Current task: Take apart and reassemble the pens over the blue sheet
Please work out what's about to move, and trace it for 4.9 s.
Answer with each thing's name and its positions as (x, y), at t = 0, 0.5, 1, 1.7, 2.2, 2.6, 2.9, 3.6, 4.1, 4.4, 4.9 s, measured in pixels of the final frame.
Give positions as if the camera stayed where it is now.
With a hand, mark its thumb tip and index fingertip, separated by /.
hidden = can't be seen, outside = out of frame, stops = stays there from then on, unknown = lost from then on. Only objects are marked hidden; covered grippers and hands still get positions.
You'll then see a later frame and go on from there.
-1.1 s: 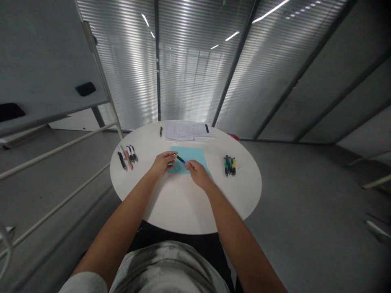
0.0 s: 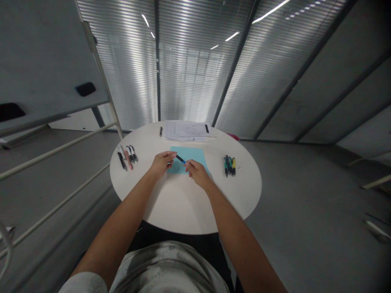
blue pen with black grip: (185, 162) (191, 154) (200, 157) (202, 159) (203, 159) (205, 160) (203, 160) (203, 161) (208, 159) (210, 166) (212, 166)
left hand: (177, 155)/(176, 155) (177, 156)/(176, 155) (176, 162)/(179, 159) (172, 167)/(175, 166) stops
right hand: (187, 163)/(184, 167) (210, 152)/(196, 153) (218, 152)/(205, 157) (219, 153)/(208, 158) (219, 149)/(208, 157) (204, 151)/(198, 157) (196, 159)/(195, 162) (197, 162)/(196, 166) (208, 156)/(200, 156) (211, 156)/(209, 154) (214, 152)/(218, 153)

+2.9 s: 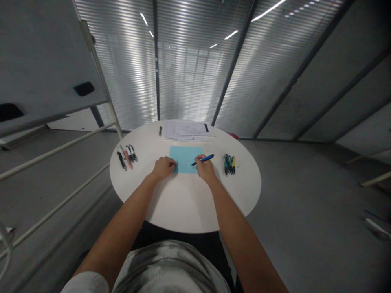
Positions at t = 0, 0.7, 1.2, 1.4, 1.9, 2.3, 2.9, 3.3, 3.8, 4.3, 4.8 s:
blue pen with black grip: (203, 160) (203, 161) (208, 158) (210, 165) (212, 165) (210, 164) (215, 157) hidden hidden hidden (224, 166)
right hand: (196, 159)/(196, 161) (198, 161)/(196, 165) (209, 156)/(200, 155) (212, 155)/(210, 153) (214, 151)/(218, 152) (211, 151)/(212, 151) (213, 160)/(216, 149) (216, 165)/(217, 154) (218, 165)/(215, 161) (221, 164)/(218, 162) (201, 165)/(198, 163)

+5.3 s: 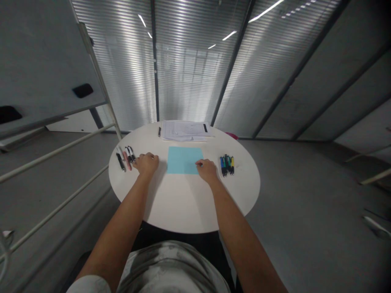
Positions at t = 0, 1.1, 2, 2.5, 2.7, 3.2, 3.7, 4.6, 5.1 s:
black pen barrel: (121, 162) (121, 162) (123, 159) (144, 153) (156, 149) (190, 157) stops
left hand: (154, 157)/(152, 156) (137, 155)/(135, 155) (127, 162)/(121, 162) unknown
right hand: (199, 165)/(196, 164) (200, 166)/(196, 165) (200, 166)/(197, 165) (200, 165)/(197, 163) (198, 157)/(195, 157) (200, 154)/(198, 157) (200, 154)/(197, 157) (201, 155)/(200, 156) (200, 156)/(200, 156)

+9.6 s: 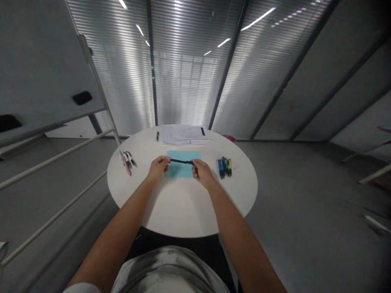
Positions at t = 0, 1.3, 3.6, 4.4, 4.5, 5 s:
black pen barrel: (183, 162) (183, 162) (196, 164) (192, 164) stops
thin ink refill: hidden hidden (173, 161) (176, 161) (177, 165) (179, 170)
right hand: (194, 159)/(192, 162) (191, 161)/(193, 160) (203, 157)/(203, 158) (198, 169)/(196, 168) (195, 169)/(195, 165) (185, 173)/(185, 173)

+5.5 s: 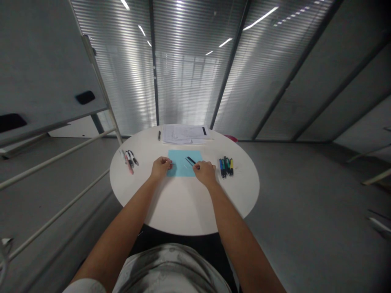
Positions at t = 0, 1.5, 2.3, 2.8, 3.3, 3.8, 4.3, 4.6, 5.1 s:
left hand: (172, 161)/(169, 161) (170, 167)/(172, 163) (150, 151)/(149, 150) (175, 158)/(175, 161) unknown
right hand: (196, 167)/(195, 169) (195, 168)/(195, 168) (197, 166)/(196, 167) (198, 166)/(196, 166) (204, 164)/(201, 162) (206, 165)/(204, 166) (199, 166)/(201, 166) (199, 166)/(200, 166) (202, 162)/(202, 158)

